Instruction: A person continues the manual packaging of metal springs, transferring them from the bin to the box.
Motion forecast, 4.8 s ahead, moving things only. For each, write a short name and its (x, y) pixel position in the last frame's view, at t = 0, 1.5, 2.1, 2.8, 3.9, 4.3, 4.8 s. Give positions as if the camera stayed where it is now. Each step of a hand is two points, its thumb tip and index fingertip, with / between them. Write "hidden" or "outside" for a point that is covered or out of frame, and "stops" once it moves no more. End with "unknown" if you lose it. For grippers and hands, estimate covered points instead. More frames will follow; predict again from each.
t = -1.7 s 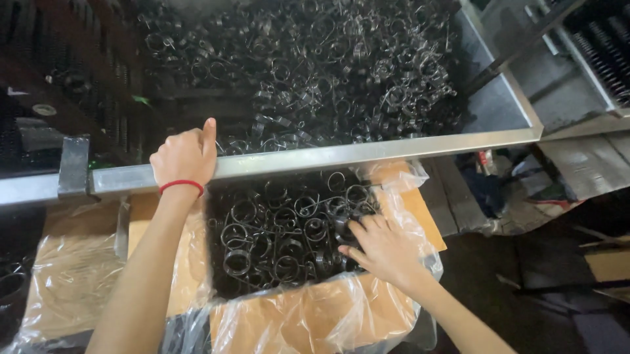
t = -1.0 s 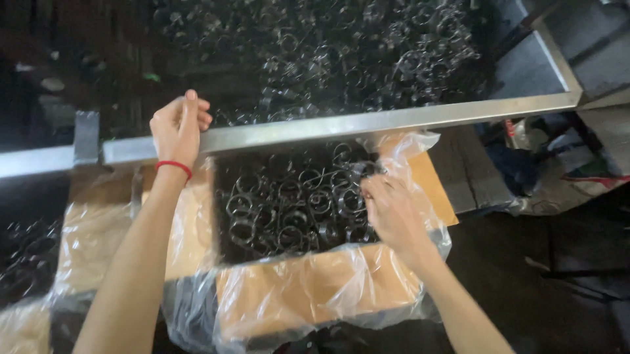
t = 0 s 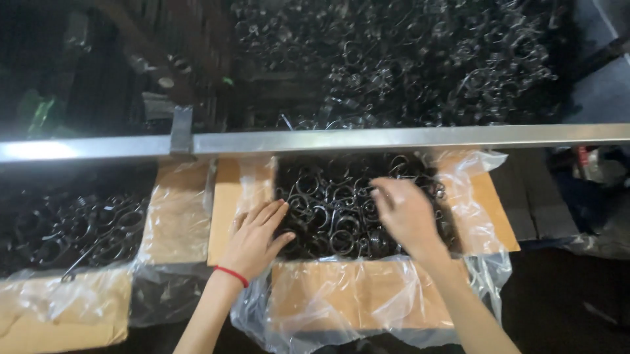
left hand: (293, 237)/(289, 208) (266, 93)/(258, 108) (267, 96)/(259, 111) (267, 97)/(260, 114) (272, 106)/(263, 125) stops
right hand: (377, 195)/(372, 184) (426, 229)/(426, 233) (404, 204)/(411, 182) (302, 176)/(322, 172) (304, 208)/(307, 175) (318, 209)/(316, 174) (450, 108)/(469, 94)

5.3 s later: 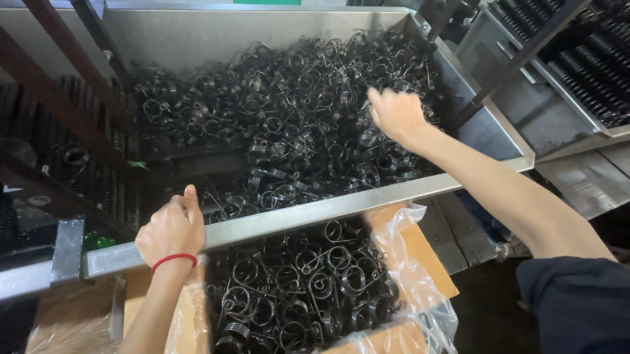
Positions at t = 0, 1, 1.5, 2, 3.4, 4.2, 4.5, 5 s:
small bunch of black torsion springs: hidden (326, 163) (322, 132) (302, 290) (343, 296) (350, 283) stops
left hand: (192, 190)/(190, 212) (188, 183)/(189, 212) (193, 182)/(192, 211) (198, 185)/(198, 208) (197, 187)/(200, 218) stops
right hand: (376, 107)/(375, 98) (338, 153)/(335, 155) (327, 125)/(320, 121) (306, 276)/(293, 286) (351, 291)/(348, 290) (305, 324)/(302, 313) (272, 322)/(259, 327) outside/(213, 346)

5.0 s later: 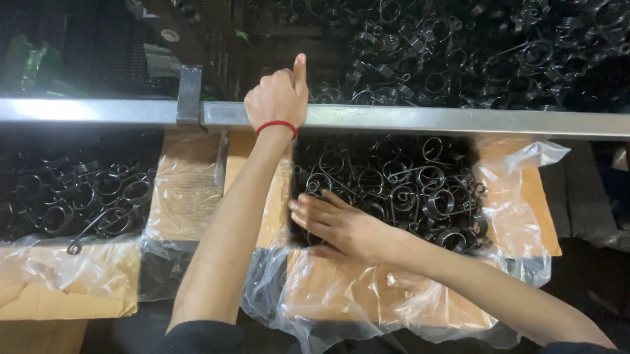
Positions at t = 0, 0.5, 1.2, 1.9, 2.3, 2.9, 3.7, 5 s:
small bunch of black torsion springs: hidden hidden hidden hidden (487, 77) (473, 68) (442, 155) (428, 202)
left hand: (302, 56)/(296, 98) (301, 65)/(296, 102) (294, 62)/(291, 111) (298, 71)/(294, 116) (297, 72)/(294, 114) (299, 75)/(296, 117) (302, 63)/(296, 100) (313, 62)/(303, 100)
right hand: (309, 253)/(292, 216) (349, 149)/(356, 132) (447, 88)/(455, 86) (466, 94)/(476, 90) (482, 75)/(486, 83) (479, 63)/(474, 64) (462, 165)/(457, 171) (431, 194)/(427, 189)

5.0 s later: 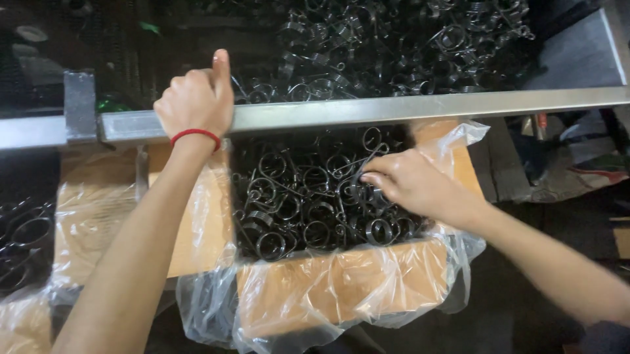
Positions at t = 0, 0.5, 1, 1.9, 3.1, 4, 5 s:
black torsion spring with long leg: hidden hidden hidden hidden (397, 30) (356, 91) (359, 18)
left hand: (222, 52)/(222, 95) (193, 39)/(223, 86) (206, 39)/(227, 83) (215, 75)/(217, 114) (206, 82)/(209, 124) (209, 77)/(211, 118) (218, 74)/(217, 118)
right hand: (364, 179)/(360, 175) (264, 145)/(242, 137) (222, 180)/(241, 138) (361, 31)/(369, 52) (391, 33)/(381, 41) (358, 109)/(363, 106) (346, 31)/(345, 49)

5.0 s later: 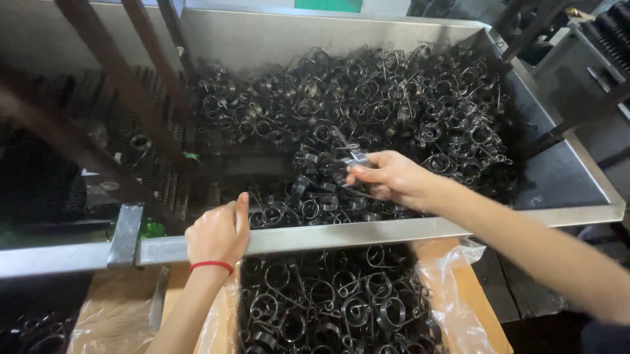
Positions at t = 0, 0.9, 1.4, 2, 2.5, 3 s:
black torsion spring with long leg: (356, 163) (289, 276) (283, 280) stops
left hand: (245, 196)/(239, 230) (235, 186)/(238, 217) (235, 185)/(238, 215) (233, 185)/(234, 216) (233, 184)/(238, 216) (238, 183)/(239, 213)
right hand: (348, 168)/(348, 180) (315, 279)/(297, 282) (341, 335)/(312, 336) (334, 331)/(306, 325) (379, 297)/(372, 291) (397, 251)/(403, 246)

